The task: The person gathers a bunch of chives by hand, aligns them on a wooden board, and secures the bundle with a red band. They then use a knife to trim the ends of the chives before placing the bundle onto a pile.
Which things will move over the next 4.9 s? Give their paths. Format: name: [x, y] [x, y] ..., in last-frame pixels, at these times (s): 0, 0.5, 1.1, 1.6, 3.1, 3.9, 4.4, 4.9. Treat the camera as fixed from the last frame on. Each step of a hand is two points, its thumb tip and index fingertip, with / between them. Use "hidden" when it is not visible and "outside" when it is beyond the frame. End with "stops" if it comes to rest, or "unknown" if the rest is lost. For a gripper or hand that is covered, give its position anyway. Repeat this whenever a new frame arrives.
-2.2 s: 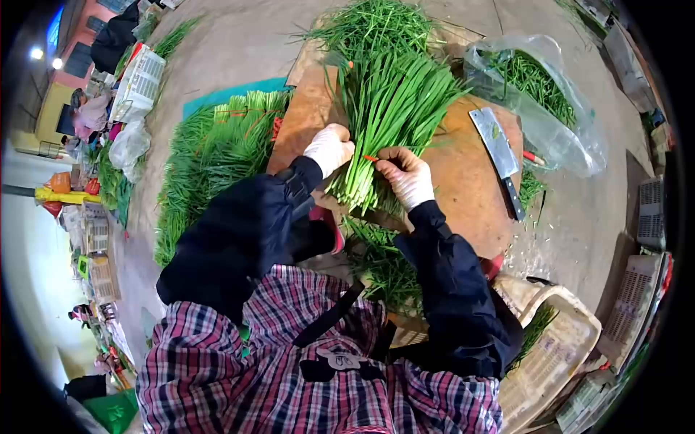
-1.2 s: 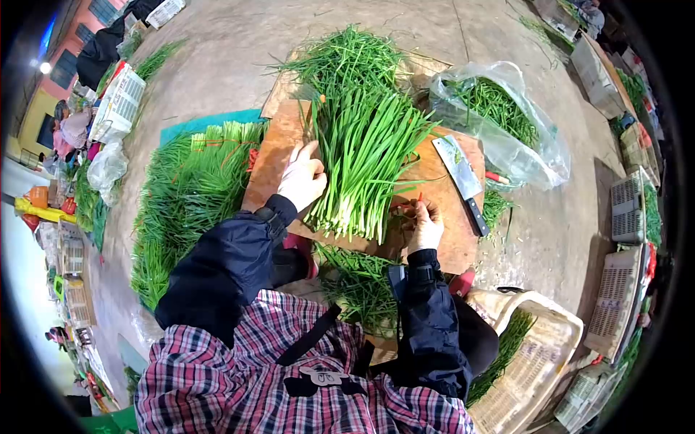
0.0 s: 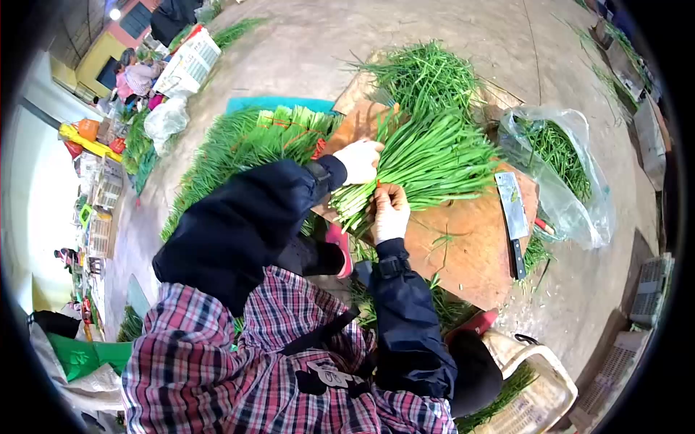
bunch of green chives: [418, 165] [422, 160] [420, 174] [402, 168] [401, 170] [416, 170] [416, 174] [426, 178]
red band: [377, 184] [372, 194] [365, 181] [360, 169] [365, 171] hidden hidden [379, 190]
left hand: [370, 174]/[368, 171] [362, 168]/[356, 163] [360, 173]/[362, 167] [355, 163]/[360, 166] [361, 174]/[364, 169] [360, 172]/[359, 166] [363, 202]/[360, 174] [368, 208]/[366, 167]
right hand: [380, 187]/[380, 189] [377, 201]/[376, 200] [365, 170]/[367, 167] [365, 171]/[369, 171] [365, 176]/[368, 172] [365, 179]/[369, 176] [370, 177]/[371, 178] [382, 197]/[385, 197]

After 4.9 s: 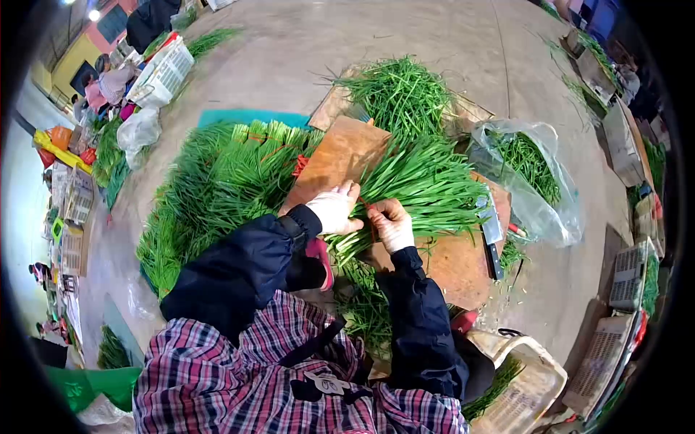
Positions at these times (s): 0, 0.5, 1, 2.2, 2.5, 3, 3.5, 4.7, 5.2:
bunch of green chives: [410, 193] [421, 194] [414, 200] [401, 199] [433, 168] [461, 151] [493, 164] [423, 231] [447, 199]
red band: [367, 206] [372, 224] [376, 241] [371, 225] [386, 222] hidden hidden hidden hidden
left hand: [357, 223]/[353, 184] [364, 243]/[364, 197] [365, 241]/[361, 194] [389, 204]/[378, 199] [401, 207]/[394, 180] [397, 163]/[406, 172] [430, 158]/[434, 170] [363, 260]/[377, 218] [374, 221]/[380, 195]
right hand: [371, 212]/[373, 212] [374, 211]/[374, 214] [389, 255]/[388, 259] [400, 210]/[404, 222] [425, 204]/[433, 194] [441, 208]/[450, 199] [452, 215]/[453, 217] [371, 260]/[374, 259] [387, 178]/[381, 181]

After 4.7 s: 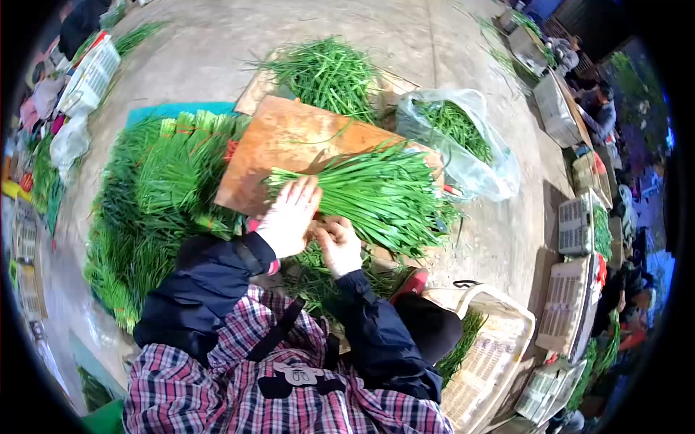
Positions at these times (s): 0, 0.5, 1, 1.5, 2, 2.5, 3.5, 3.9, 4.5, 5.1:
bunch of green chives: [364, 195] [382, 163] [373, 172] [367, 177] [369, 185] [364, 202] [367, 200] [375, 195] [370, 203] [374, 207]
red band: hidden hidden hidden [320, 187] [316, 194] [312, 201] [342, 178] [332, 188] [352, 216] [353, 199]
left hand: [309, 232]/[317, 188] [312, 194]/[315, 168] [310, 188]/[307, 167] [306, 187]/[307, 158] [297, 199]/[295, 186] [317, 214]/[312, 185] [338, 191]/[327, 176] [329, 192]/[328, 182] [347, 219]/[343, 182] [343, 209]/[338, 182]
right hand: [317, 231]/[320, 230] [322, 148]/[317, 151] [315, 156]/[307, 158] [321, 197]/[316, 200] [290, 185]/[291, 188] [338, 251]/[351, 237] [428, 281]/[427, 271] [339, 217]/[342, 207] [407, 234]/[412, 223] [464, 249]/[468, 244]

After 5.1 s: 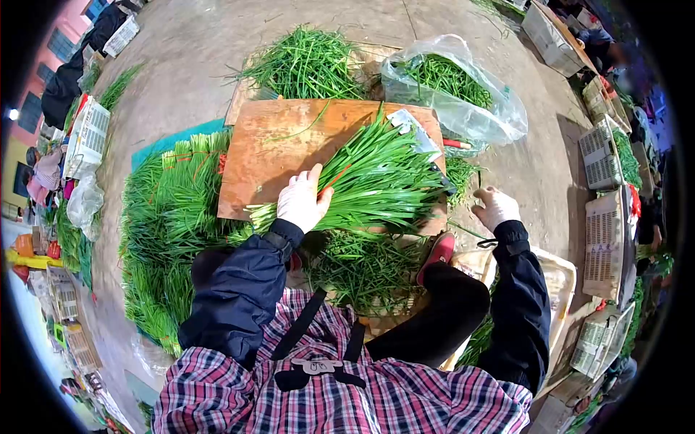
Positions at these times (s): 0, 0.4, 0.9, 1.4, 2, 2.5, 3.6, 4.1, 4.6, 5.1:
bunch of green chives: [361, 182] [364, 180] [361, 184] [355, 180] [352, 192] [352, 205] [292, 85] [284, 167] [308, 156] [296, 175]
red band: [336, 179] [339, 184] [338, 186] [338, 195] [301, 222] [312, 258] [337, 180] [323, 174] [291, 142] hidden
cleaver with black handle: [418, 139] [418, 139] [418, 139] [418, 139] [418, 139] [418, 139] [418, 139] [417, 140] [415, 138] [444, 141]
left hand: [328, 192]/[317, 166] [331, 197]/[320, 169] [331, 199]/[319, 170] [332, 203]/[318, 172] [305, 186]/[293, 157] [328, 224]/[319, 207] [322, 160]/[321, 140] [304, 237]/[308, 200] [345, 207]/[374, 162] [339, 224]/[366, 180]
right hand: [474, 205]/[478, 199] [383, 198]/[389, 193] [483, 190]/[488, 188] [374, 197]/[383, 188] [348, 275]/[345, 275] [345, 227]/[339, 227] [324, 149]/[343, 110] [423, 168]/[430, 156] [427, 168]/[437, 152] [435, 166]/[440, 158]

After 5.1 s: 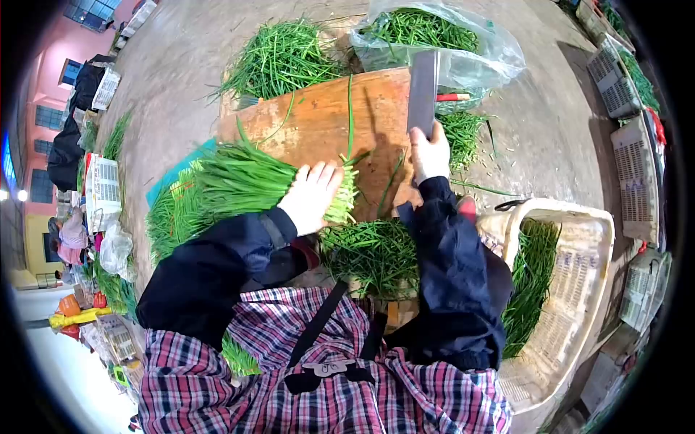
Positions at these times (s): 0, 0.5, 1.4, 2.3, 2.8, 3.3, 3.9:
bunch of green chives: [266, 184] [266, 180] [265, 181] [268, 182] [251, 185] [197, 254] [300, 290]
cleaver with black handle: [422, 100] [366, 205] [349, 195] [352, 186] [379, 161] [335, 193] [335, 193]
left hand: [325, 222]/[339, 170] [328, 208]/[332, 171] [333, 207]/[330, 171] [334, 207]/[336, 164] [316, 207]/[315, 159] [159, 325]/[117, 199] [79, 347]/[97, 319]
right hand: [417, 132]/[422, 120] [362, 259]/[377, 229] [342, 247]/[360, 215] [350, 227]/[360, 201] [384, 206]/[398, 182] [239, 294]/[226, 196] [303, 328]/[322, 260]

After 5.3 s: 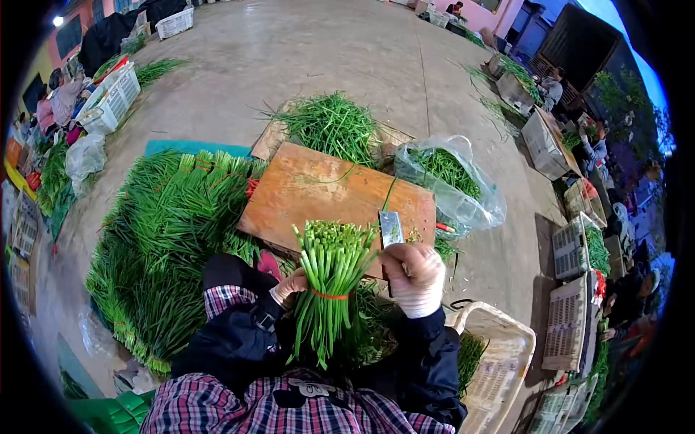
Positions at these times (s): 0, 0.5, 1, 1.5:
bunch of green chives: [329, 284] [341, 307] [353, 315] [362, 320]
red band: [330, 296] [342, 330] [341, 344] hidden
left hand: [310, 285]/[335, 263] [314, 310]/[341, 284] [320, 323]/[349, 299] [341, 336]/[364, 298]
right hand: [387, 257]/[392, 254] [393, 287]/[391, 268] [457, 266]/[453, 243] [482, 269]/[465, 266]

